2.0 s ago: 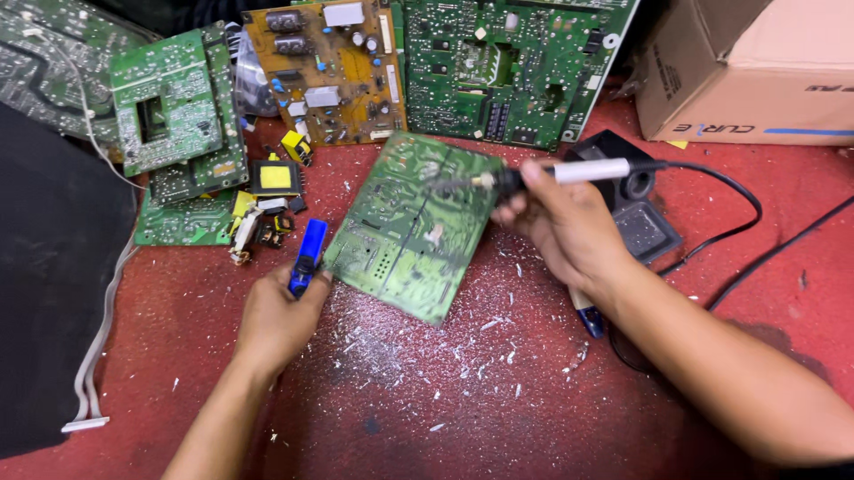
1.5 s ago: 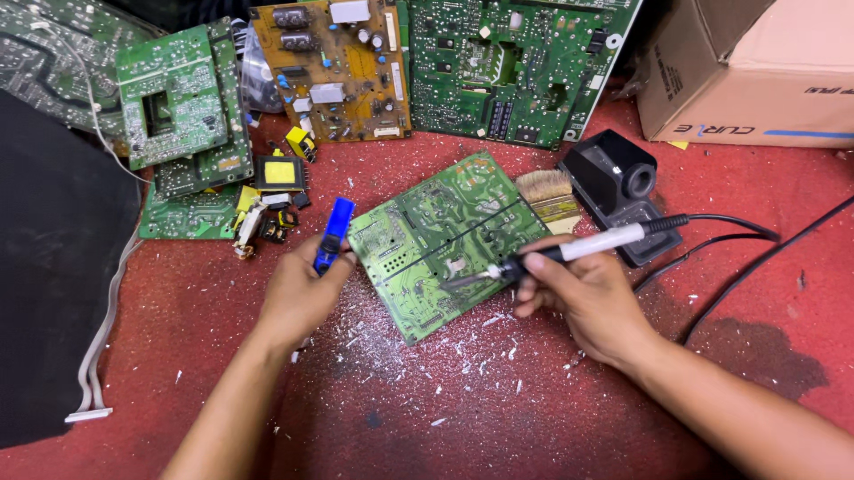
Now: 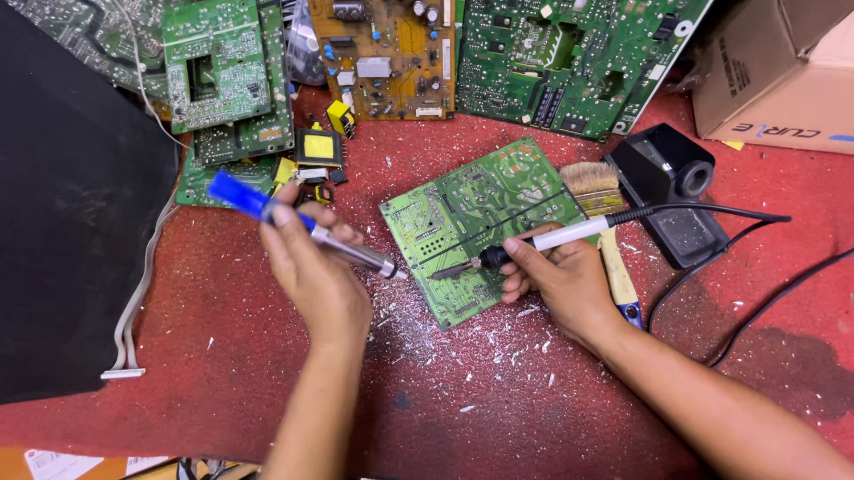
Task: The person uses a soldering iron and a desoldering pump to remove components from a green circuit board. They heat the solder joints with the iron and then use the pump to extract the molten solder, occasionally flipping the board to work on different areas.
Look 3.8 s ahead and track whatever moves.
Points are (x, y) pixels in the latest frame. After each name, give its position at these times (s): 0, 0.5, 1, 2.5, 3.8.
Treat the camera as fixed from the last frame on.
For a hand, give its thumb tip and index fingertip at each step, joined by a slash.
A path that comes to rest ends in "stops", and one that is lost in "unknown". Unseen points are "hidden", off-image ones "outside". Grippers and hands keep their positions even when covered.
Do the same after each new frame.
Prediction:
blue and silver desoldering pump: (310, 228) (312, 267) (315, 266) (313, 262) (322, 263)
left hand: (278, 216)/(293, 190) (275, 262)/(284, 233) (284, 261)/(295, 235) (307, 254)/(287, 232) (316, 261)/(298, 226)
right hand: (509, 243)/(508, 243) (504, 246)/(507, 242) (504, 255)/(508, 250) stops

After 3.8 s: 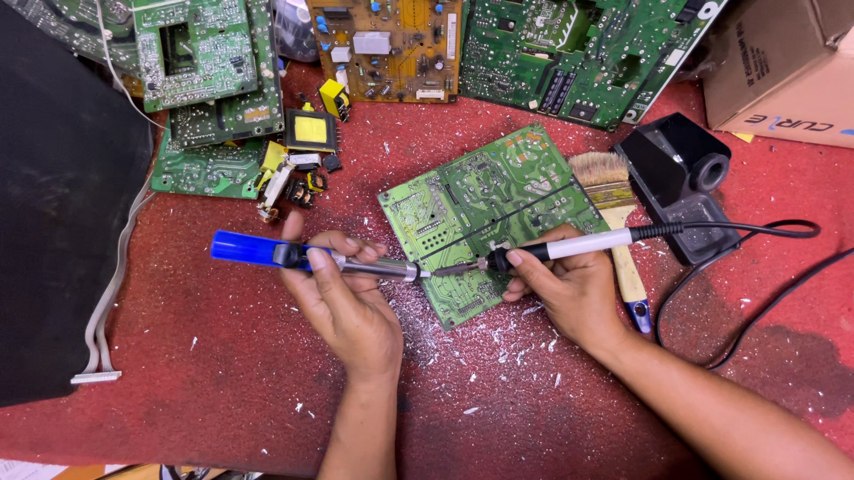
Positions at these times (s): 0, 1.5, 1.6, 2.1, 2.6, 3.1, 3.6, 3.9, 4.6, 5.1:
blue and silver desoldering pump: (320, 260) (275, 289) (274, 289) (290, 260) (281, 258) (298, 298) (275, 289) (291, 282) (272, 246) (310, 281)
left hand: (314, 258)/(293, 219) (224, 272)/(165, 233) (222, 274)/(172, 228) (308, 248)/(277, 221) (283, 258)/(233, 222) (226, 338)/(337, 304) (228, 283)/(232, 227) (226, 271)/(258, 240) (278, 253)/(266, 208) (245, 295)/(350, 285)

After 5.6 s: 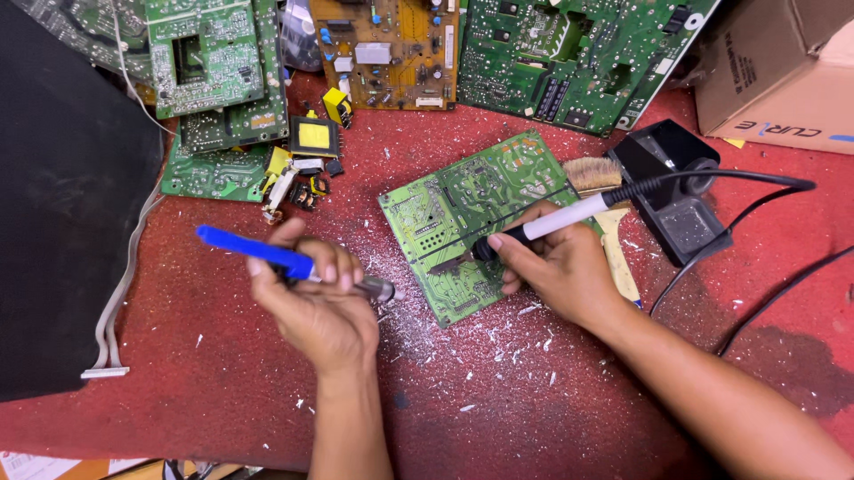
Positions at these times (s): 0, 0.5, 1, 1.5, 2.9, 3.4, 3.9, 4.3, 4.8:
white and black soldering iron: (536, 228) (539, 229) (537, 228) (537, 231) (558, 210) (567, 258) (558, 277) (555, 276) (601, 199)
blue and silver desoldering pump: (299, 265) (319, 263) (291, 245) (321, 289) (313, 254) (432, 277) (440, 300) (445, 297) (286, 263)
left hand: (251, 262)/(294, 222) (269, 268)/(320, 240) (304, 245)/(303, 221) (262, 321)/(362, 301) (330, 257)/(329, 230) (455, 271)/(425, 277) (479, 265)/(449, 297) (483, 261)/(447, 292) (267, 286)/(334, 272)
right hand: (496, 243)/(503, 238) (494, 243)/(503, 237) (494, 242)/(503, 237) (493, 245)/(503, 240) (526, 208)/(521, 199) (511, 283)/(512, 231) (497, 308)/(500, 263) (496, 302)/(502, 257) (567, 201)/(546, 170)

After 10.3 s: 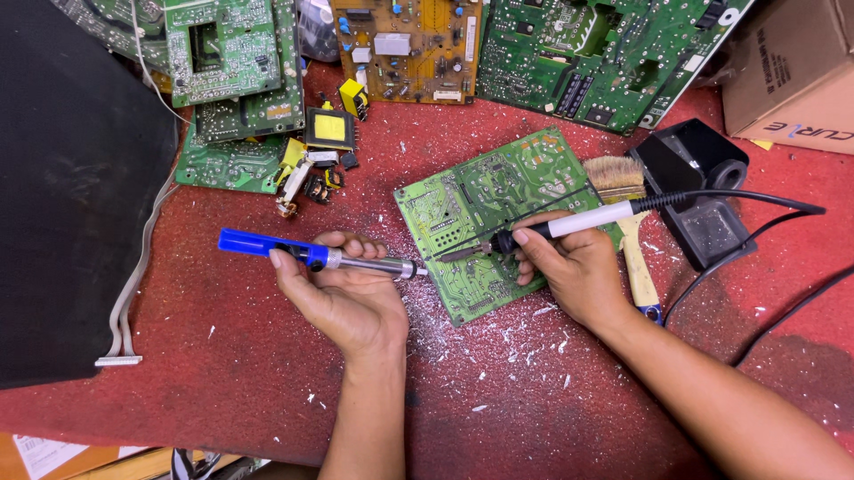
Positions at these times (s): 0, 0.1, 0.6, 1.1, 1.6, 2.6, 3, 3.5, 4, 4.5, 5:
white and black soldering iron: (556, 227) (556, 227) (556, 228) (556, 229) (578, 217) (564, 223) (564, 224) (554, 227) (548, 229) (546, 228) (544, 223)
blue and silver desoldering pump: (324, 257) (322, 259) (313, 249) (329, 246) (380, 244) (315, 277) (298, 275) (305, 256) (317, 249) stops
left hand: (273, 262)/(335, 243) (270, 263)/(331, 241) (301, 250)/(320, 218) (328, 250)/(336, 214) (408, 244)/(404, 215) (260, 271)/(317, 234) (247, 273)/(274, 212) (259, 268)/(300, 230) (272, 259)/(310, 225) stops
right hand: (518, 235)/(515, 229) (518, 236)/(515, 228) (518, 237)/(514, 228) (516, 238)/(514, 230) (548, 212)/(535, 211) (529, 226)/(522, 221) (527, 227)/(519, 220) (522, 230)/(512, 220) (518, 231)/(508, 222) (515, 231)/(506, 222) (509, 231)/(505, 222)

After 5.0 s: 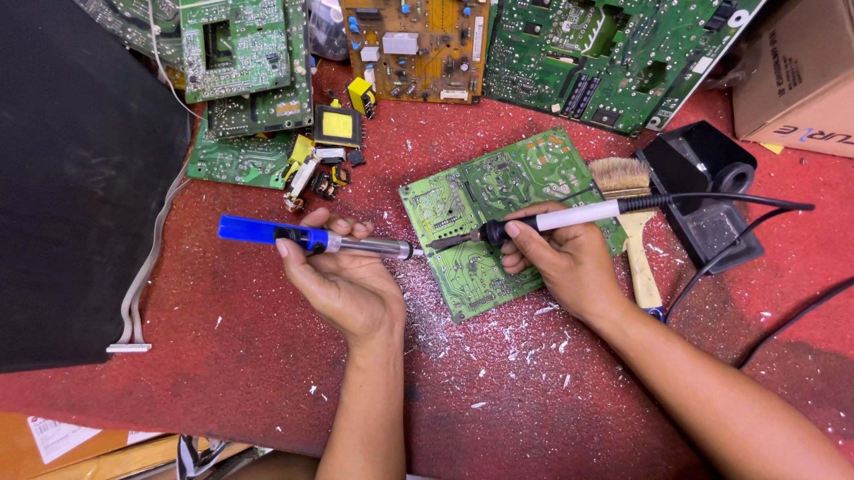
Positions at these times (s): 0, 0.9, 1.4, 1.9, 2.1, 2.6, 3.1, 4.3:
white and black soldering iron: (546, 221) (545, 222) (545, 217) (543, 200) stops
right hand: (511, 229)/(507, 220) (508, 228)/(506, 222) (507, 223)/(505, 221) (507, 208)/(502, 217) (506, 204)/(500, 215) (509, 205)/(503, 215) (508, 204)/(502, 215) (503, 212)/(509, 221)

